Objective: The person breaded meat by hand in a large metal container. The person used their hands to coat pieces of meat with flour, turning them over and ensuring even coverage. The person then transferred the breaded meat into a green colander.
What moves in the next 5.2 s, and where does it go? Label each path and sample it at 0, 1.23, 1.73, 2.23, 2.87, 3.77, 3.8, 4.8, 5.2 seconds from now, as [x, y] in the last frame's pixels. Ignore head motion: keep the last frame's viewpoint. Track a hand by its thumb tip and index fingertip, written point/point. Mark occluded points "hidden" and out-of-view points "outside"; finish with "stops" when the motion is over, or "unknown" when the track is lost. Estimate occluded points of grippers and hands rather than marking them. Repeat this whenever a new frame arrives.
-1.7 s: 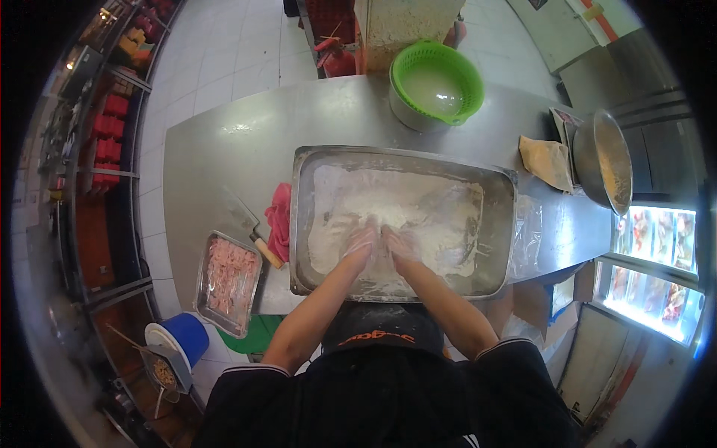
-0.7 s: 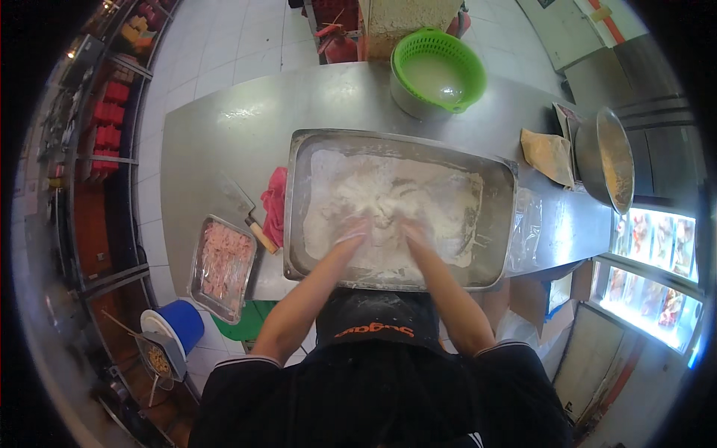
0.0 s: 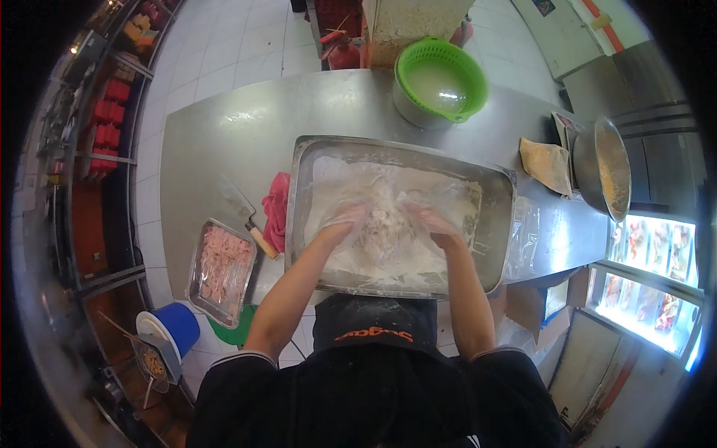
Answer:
flour-coated meat pieces: [384, 224] [383, 218] [388, 204] [391, 209] [402, 217] [394, 213] stops
left hand: [376, 201]/[371, 198] [371, 235]/[372, 230] [377, 196]/[370, 197] [382, 175]/[372, 177] [374, 204]/[382, 212] [368, 185]/[360, 180] [371, 182]/[363, 179] [377, 211]/[381, 210] [406, 193]/[400, 195]
right hand: [409, 202]/[399, 200] [416, 225]/[406, 226] [412, 201]/[416, 203] [404, 184]/[411, 183] [425, 210]/[416, 212] [428, 202]/[424, 196] [428, 197]/[423, 192] [438, 208]/[431, 209] [398, 194]/[396, 188]

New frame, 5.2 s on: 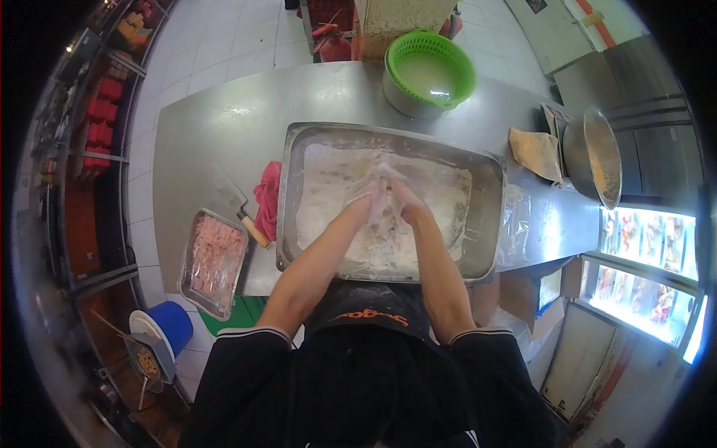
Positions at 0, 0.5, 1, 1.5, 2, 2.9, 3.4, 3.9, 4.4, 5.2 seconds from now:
flour-coated meat pieces: [384, 202] [378, 223] [374, 212] [387, 203] [382, 195] [375, 199] [378, 196] [379, 208] [377, 209] [382, 214]
left hand: [393, 180]/[387, 183] [363, 201]/[345, 201] [346, 213]/[327, 210] [350, 186]/[325, 188] [353, 193]/[356, 193] [350, 184]/[353, 189] [361, 183]/[366, 184] [372, 159]/[357, 157] [370, 186]/[376, 189] [365, 186]/[374, 200]
right hand: [385, 182]/[384, 177] [383, 203]/[380, 200] [423, 215]/[415, 212] [416, 215]/[413, 210] [406, 182]/[387, 180] [416, 194]/[413, 186] [402, 196]/[393, 190] [381, 156]/[378, 154] [371, 187]/[374, 185] [395, 188]/[381, 186]

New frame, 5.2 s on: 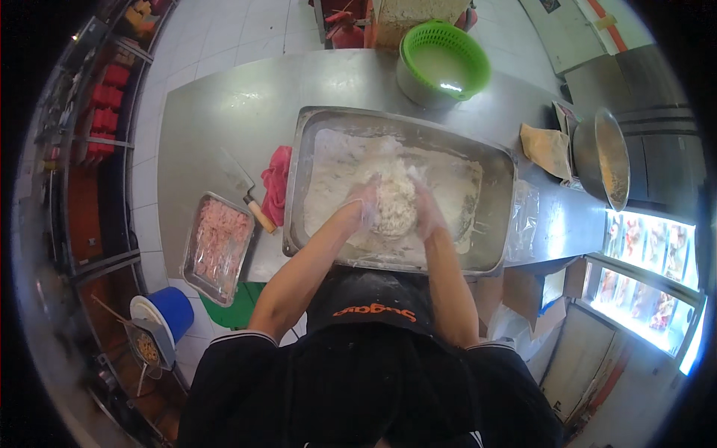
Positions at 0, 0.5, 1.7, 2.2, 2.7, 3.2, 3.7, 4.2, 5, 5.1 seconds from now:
flour-coated meat pieces: [393, 204] [385, 191] [386, 205] [389, 189] [392, 199] [395, 191] [392, 198] [389, 203] [395, 195] [397, 192]
left hand: [379, 175]/[386, 189] [382, 196]/[386, 207] [369, 190]/[362, 192] [361, 176]/[361, 174] [379, 179]/[387, 187] [377, 154]/[372, 156] [374, 188]/[378, 185] [373, 188]/[380, 189] [378, 176]/[378, 188] [377, 180]/[375, 188]
right hand: [409, 178]/[394, 176] [392, 197]/[385, 198] [409, 191]/[404, 188] [426, 186]/[417, 183] [407, 183]/[391, 182] [422, 174]/[426, 165] [435, 186]/[424, 185] [409, 176]/[389, 177] [417, 181]/[401, 177] [419, 186]/[408, 182]

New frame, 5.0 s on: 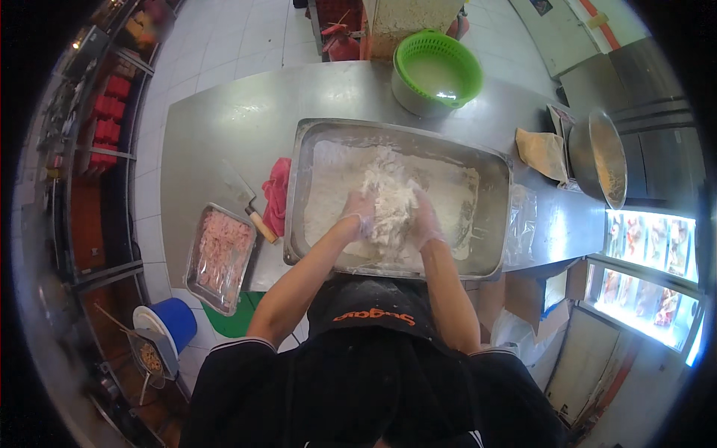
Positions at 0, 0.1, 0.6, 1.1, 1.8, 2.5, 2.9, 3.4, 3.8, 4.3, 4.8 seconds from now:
flour-coated meat pieces: [391, 204] [393, 200] [382, 200] [378, 214] [378, 211] [389, 207] [389, 203] [384, 212] stops
left hand: [373, 185]/[374, 198] [372, 190]/[370, 197] [376, 158]/[371, 169] [358, 193]/[358, 201] [362, 201]/[357, 205] [361, 189]/[352, 193] [384, 170]/[383, 183] [376, 153]/[366, 154] [357, 192]/[352, 197] [369, 189]/[376, 187] [375, 198]/[380, 210]
right hand: [411, 189]/[396, 186] [414, 194]/[403, 190] [381, 164]/[381, 167] [382, 188]/[382, 190] [401, 206]/[397, 204] [428, 198]/[424, 190] [398, 179]/[392, 183] [404, 164]/[405, 161] [411, 197]/[410, 195] [425, 195]/[413, 196] [403, 194]/[395, 193]

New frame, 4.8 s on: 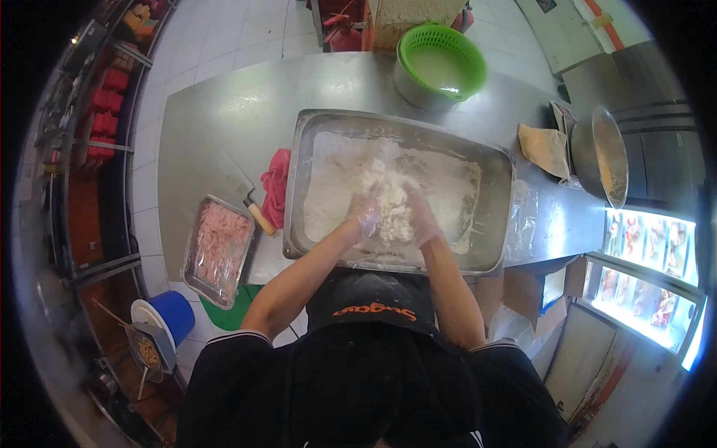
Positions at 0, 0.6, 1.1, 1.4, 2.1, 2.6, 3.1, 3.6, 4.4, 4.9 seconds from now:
flour-coated meat pieces: [390, 204] [387, 200] [397, 205] [387, 200] [385, 205] [397, 204] [404, 193] [400, 201] [386, 195] [389, 174]
left hand: [378, 190]/[383, 202] [386, 166]/[378, 167] [379, 190]/[379, 192] [379, 166]/[386, 178] [371, 189]/[377, 194] [372, 183]/[366, 183] [376, 194]/[374, 206] [399, 192]/[409, 198] [376, 192]/[380, 201] [386, 167]/[380, 165]
right hand: [407, 186]/[398, 186] [392, 162]/[394, 162] [418, 182]/[416, 174] [382, 157]/[383, 159] [399, 183]/[394, 179] [433, 178]/[445, 175] [425, 171]/[408, 169] [406, 191]/[399, 194] [398, 203]/[402, 206] [392, 164]/[414, 160]

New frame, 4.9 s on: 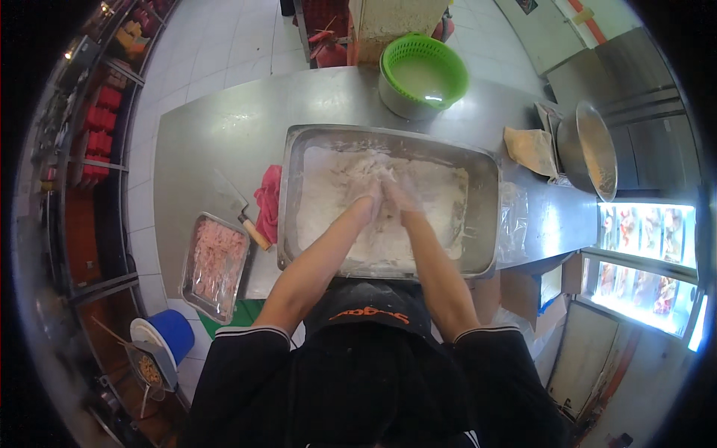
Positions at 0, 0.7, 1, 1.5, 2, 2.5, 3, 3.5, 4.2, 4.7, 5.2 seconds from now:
flour-coated meat pieces: [379, 185] [375, 207] [368, 200] [388, 197] [388, 197] [367, 195] [367, 205] [358, 213] [356, 213] [368, 215] [370, 218]
left hand: [376, 178]/[370, 177] [361, 184]/[352, 173] [334, 164]/[339, 154] [315, 180]/[327, 149] [414, 236]/[412, 242] [346, 242]/[336, 236] [336, 238]/[330, 233] [328, 240]/[321, 237] [334, 228]/[327, 229] stops
right hand: [381, 175]/[403, 171] [371, 200]/[382, 177] [365, 205]/[377, 191] [363, 232]/[357, 241] [484, 195]/[445, 168] [363, 206]/[381, 185] [411, 186]/[414, 185] [345, 188]/[351, 184] [366, 216]/[372, 198] [384, 193]/[376, 177] [362, 193]/[370, 188]

